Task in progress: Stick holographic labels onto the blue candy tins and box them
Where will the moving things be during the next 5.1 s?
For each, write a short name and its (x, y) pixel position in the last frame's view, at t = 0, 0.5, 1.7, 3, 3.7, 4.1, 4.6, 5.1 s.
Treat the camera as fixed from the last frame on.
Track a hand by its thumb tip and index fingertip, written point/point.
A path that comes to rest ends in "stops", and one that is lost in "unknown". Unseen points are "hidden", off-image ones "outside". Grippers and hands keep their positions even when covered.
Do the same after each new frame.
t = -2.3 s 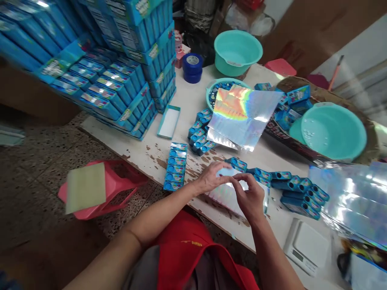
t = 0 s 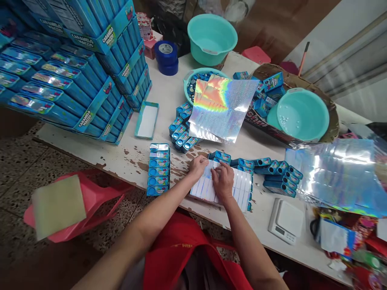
small holographic label: hidden (215, 174) (158, 164) stops
small holographic label: hidden hidden hidden (200, 178) (158, 172) stops
left hand: (208, 162)/(207, 162) (213, 175)/(212, 169) (150, 168)/(151, 166) (200, 180)/(200, 180) (147, 171)/(150, 169) (150, 176)/(149, 173) (206, 159)/(203, 165) (205, 157)/(205, 161)
right hand: (215, 169)/(215, 169) (215, 173)/(220, 174) (164, 162)/(169, 160) (201, 177)/(206, 178) (161, 171)/(167, 171) (166, 170)/(170, 167) (209, 162)/(208, 157) (218, 171)/(218, 172)

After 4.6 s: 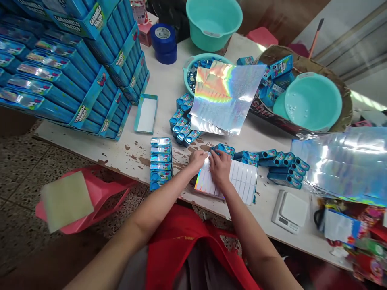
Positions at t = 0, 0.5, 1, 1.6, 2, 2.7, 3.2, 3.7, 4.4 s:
small holographic label: hidden (216, 166) (185, 175) (160, 178) stops
small holographic label: hidden hidden hidden hidden hidden hidden (206, 168) (156, 191) (159, 187)
left hand: (208, 154)/(205, 160) (207, 151)/(207, 156) (179, 178)/(180, 183) (147, 179)/(151, 178) (153, 179)/(151, 173) (207, 154)/(205, 159) (205, 161)/(204, 152) (148, 193)/(150, 192) (150, 186)/(150, 185)
right hand: (211, 157)/(210, 152) (221, 166)/(221, 167) (186, 175)/(189, 177) (162, 177)/(169, 175) (168, 176)/(172, 171) (209, 160)/(207, 159) (213, 169)/(216, 170) (158, 190)/(161, 190) (160, 186)/(170, 186)

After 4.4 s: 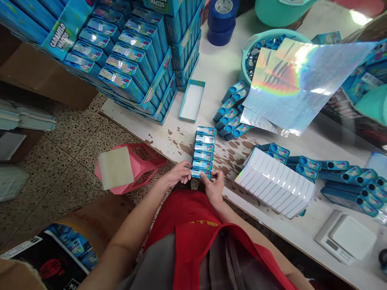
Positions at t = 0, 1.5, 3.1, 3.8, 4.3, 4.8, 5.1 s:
filled tray of blue candy tins: (204, 153) (51, 22) hidden hidden hidden hidden hidden
teal cardboard tray with white inside: (192, 101) (192, 101) (192, 101) (192, 101) (192, 101) (192, 101) (187, 126)
bunch of blue candy tins: hidden hidden (226, 107) (234, 114) (233, 118) (231, 113) (197, 113)
left hand: (194, 171)/(190, 170) outside (209, 114)/(204, 97) (224, 129)/(221, 105) (226, 131)/(233, 103) (225, 123)/(232, 95) (193, 119)/(203, 94)
right hand: (202, 173)/(210, 175) outside/(101, 30) (230, 153)/(233, 144) (237, 136)/(245, 128) (238, 127)/(244, 125) unknown

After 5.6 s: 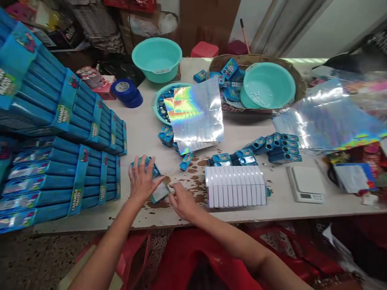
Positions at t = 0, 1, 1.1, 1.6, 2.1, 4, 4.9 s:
white-backed holographic label sheet: hidden hidden (301, 221) (275, 193) (287, 210) (227, 218) (228, 217)
row of six blue candy tins: hidden (234, 179) (234, 179) (242, 171) (242, 171) (220, 179) (217, 176)
left hand: (164, 175)/(157, 160) (229, 185)/(220, 166) (228, 182)/(218, 167) (276, 192)/(273, 190) (283, 236)/(295, 229) (216, 186)/(206, 178) (255, 220)/(250, 221)

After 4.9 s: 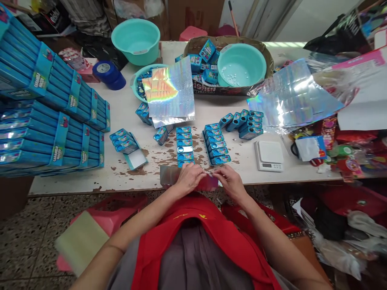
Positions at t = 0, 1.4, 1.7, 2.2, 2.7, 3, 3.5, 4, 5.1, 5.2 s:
white-backed holographic label sheet: (189, 178) (194, 183) (198, 181) (199, 181) (193, 179) (197, 177) (203, 173) (202, 175) (197, 175) (197, 175)
small holographic label: hidden hidden hidden hidden hidden hidden hidden hidden (194, 144) (184, 140)
left hand: (205, 174)/(203, 177) (193, 175)/(192, 180) (189, 174)/(190, 174) (184, 177)/(184, 182) (177, 177)/(173, 185) (175, 173)/(172, 180) (206, 164)/(205, 163) (216, 161)/(215, 166) (190, 143)/(191, 147) (181, 140)/(183, 141)
right hand: (214, 173)/(214, 175) (202, 174)/(202, 175) (200, 175)/(200, 177) (198, 175)/(201, 177) (195, 174)/(194, 173) (216, 167)/(212, 163) (222, 163)/(220, 165) (222, 164)/(216, 160) (196, 139)/(200, 143) (188, 136)/(191, 139)

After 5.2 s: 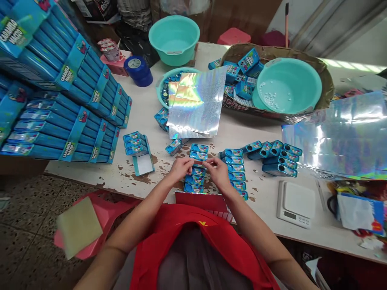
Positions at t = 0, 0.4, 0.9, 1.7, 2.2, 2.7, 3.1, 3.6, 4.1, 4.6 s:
small holographic label: (198, 162) (195, 147) (198, 147) stops
small holographic label: hidden hidden hidden hidden (235, 205) (196, 161) (197, 155) stops
left hand: (195, 162)/(197, 162) (188, 145)/(191, 143) (194, 148)/(193, 146) (224, 194)/(221, 197) (229, 189)/(234, 186) (192, 159)/(193, 159) (188, 153)/(190, 151) (212, 183)/(209, 181) (215, 194)/(216, 198) (226, 191)/(231, 189)
right hand: (204, 160)/(207, 164) (200, 147)/(201, 149) (202, 146)/(206, 146) (229, 204)/(226, 196) (243, 203)/(244, 206) (202, 159)/(204, 161) (201, 153)/(207, 152) (231, 164)/(231, 162) (223, 204)/(219, 195) (236, 199)/(239, 202)

